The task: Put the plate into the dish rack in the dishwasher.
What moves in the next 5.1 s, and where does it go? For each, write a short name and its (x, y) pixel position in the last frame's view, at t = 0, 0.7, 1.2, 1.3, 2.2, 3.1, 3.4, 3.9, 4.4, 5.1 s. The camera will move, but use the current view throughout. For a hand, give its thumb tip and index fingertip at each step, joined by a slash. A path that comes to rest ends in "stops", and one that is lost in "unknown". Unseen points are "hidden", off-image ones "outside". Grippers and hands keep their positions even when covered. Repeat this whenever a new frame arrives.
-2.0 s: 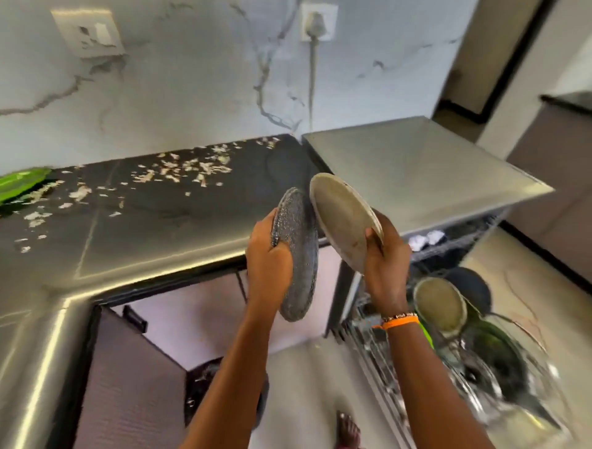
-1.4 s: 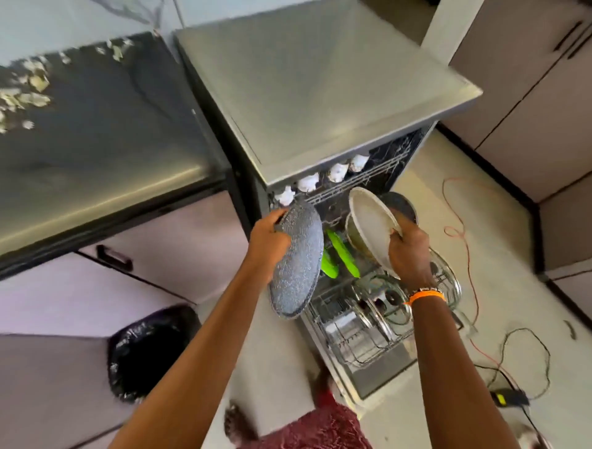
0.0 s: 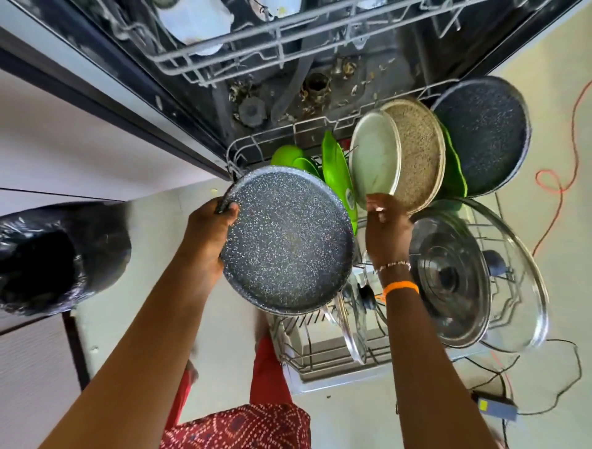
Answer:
dark grey speckled plate: (287, 240) (325, 218) (224, 206) (229, 197) (247, 180) (256, 193) stops
left hand: (238, 204)/(244, 206) (231, 245)/(241, 225) (182, 251)/(194, 235) (173, 257)/(185, 243) (177, 257)/(193, 246) outside unknown
right hand: (373, 208)/(368, 199) (344, 215)/(342, 203) (231, 246)/(227, 210) (231, 244)/(229, 214) (236, 199)/(246, 173) outside unknown

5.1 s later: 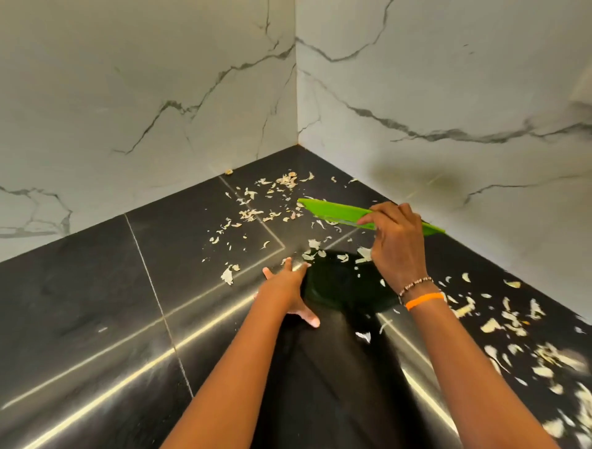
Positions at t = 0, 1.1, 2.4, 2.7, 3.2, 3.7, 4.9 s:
green leaf-shaped plate: (368, 217) outside hidden hidden outside outside outside
left hand: (317, 327)/(306, 260) outside unknown

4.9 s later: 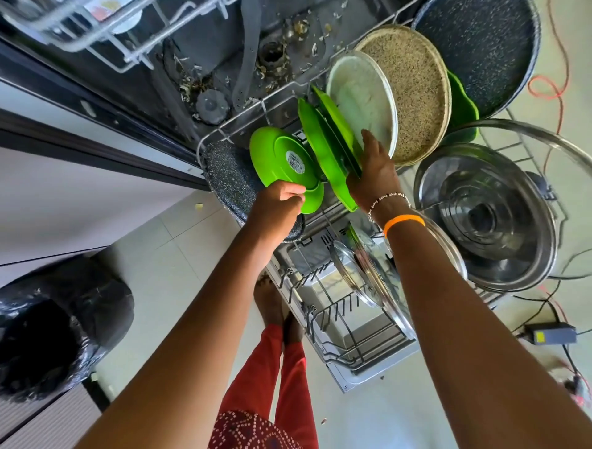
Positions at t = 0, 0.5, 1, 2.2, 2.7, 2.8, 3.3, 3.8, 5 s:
green leaf-shaped plate: (339, 128) (351, 142) (351, 142) (341, 124) (350, 136) (350, 136) (343, 133) (326, 143) (329, 153)
green leaf-shaped plate: (326, 154) (326, 154) (326, 154) (329, 158) (321, 151) (319, 159) (315, 158) (307, 155) (303, 154)
left hand: (296, 197)/(305, 186) (327, 243)/(344, 232) (345, 240)/(359, 225) (348, 197)/(332, 190) (345, 181)/(330, 186) (344, 185)/(331, 192) (341, 184)/(333, 194) (339, 188)/(312, 184) (328, 194)/(313, 181)
right hand: (354, 171)/(365, 129) (393, 249)/(384, 222) (412, 243)/(389, 226) (353, 175)/(356, 129) (381, 172)/(371, 123) (382, 173)/(373, 124) (374, 173)/(371, 128) (350, 201)/(345, 151) (383, 136)/(408, 107)

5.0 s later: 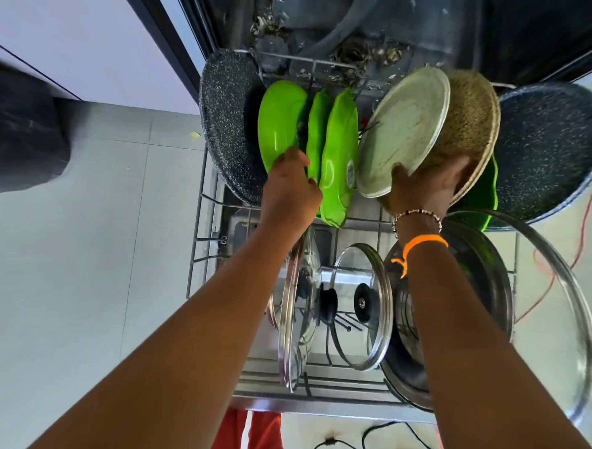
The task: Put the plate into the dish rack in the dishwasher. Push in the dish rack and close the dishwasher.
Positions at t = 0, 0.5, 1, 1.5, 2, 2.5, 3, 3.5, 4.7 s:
off-white round plate: (403, 131) (423, 125) (399, 141) (405, 144) (390, 155) (390, 155) (390, 155) (390, 155) hidden
green leaf-shaped plate: (316, 139) (316, 132) (316, 134) (319, 143) (307, 153) stops
lower wire dish rack: (356, 231) (356, 231) (356, 231) (356, 231) (356, 231) (356, 231) (353, 249) (366, 202) (379, 16)
left hand: (310, 179)/(305, 159) (314, 188)/(313, 176) (322, 194)/(327, 175) (327, 206)/(341, 184) (290, 229)/(306, 200) (259, 446)/(270, 417) (290, 410)/(287, 373) (308, 333)/(308, 341) (331, 101)/(329, 85)
right hand: (398, 163)/(438, 155) (418, 181)/(439, 154) (398, 200)/(419, 182) (386, 207)/(381, 192) (372, 249)/(357, 231) outside (390, 423)/(397, 402) (397, 358)/(416, 362) (409, 120)/(418, 108)

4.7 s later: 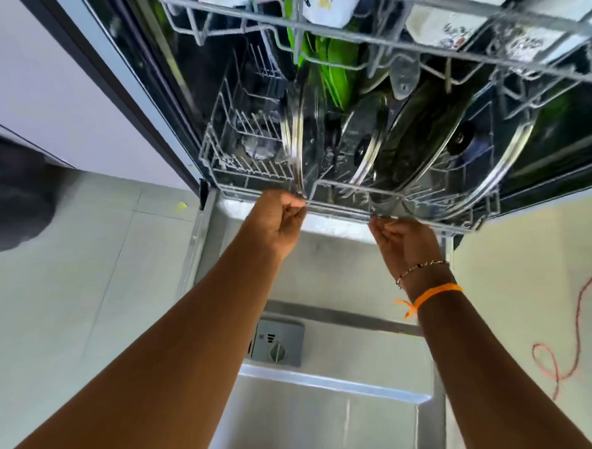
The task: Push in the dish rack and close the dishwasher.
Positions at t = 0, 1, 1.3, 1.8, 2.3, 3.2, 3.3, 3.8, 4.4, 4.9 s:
lower wire dish rack: (352, 134) (350, 175) hidden hidden hidden hidden hidden hidden hidden hidden
steel dishwasher door: (328, 347) (328, 347) (328, 347) (320, 360) (330, 402) (519, 276) (546, 196) (524, 98) (528, 106) (561, 109)
left hand: (303, 207)/(299, 196) outside/(247, 444) outside outside outside unknown
right hand: (382, 225)/(388, 218) (331, 422)/(317, 401) outside outside outside unknown

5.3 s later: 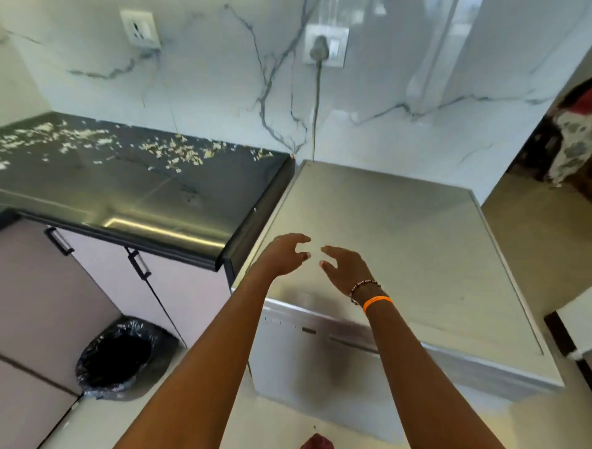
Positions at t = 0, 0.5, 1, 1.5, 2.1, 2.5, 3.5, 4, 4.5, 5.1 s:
left hand: (308, 252)/(308, 237) (304, 129)/(302, 112) (303, 84)/(299, 63) (288, 97)/(298, 78) (290, 111)/(293, 98) (270, 188)/(272, 178) (229, 364)/(236, 341) (243, 342)/(241, 317) stops
right hand: (321, 260)/(322, 245) (308, 139)/(306, 129) (316, 86)/(320, 71) (323, 86)/(326, 72) (290, 130)/(289, 132) (279, 215)/(276, 213) (258, 380)/(256, 331) (271, 361)/(266, 316) (267, 356)/(268, 316) (267, 362)/(263, 317)

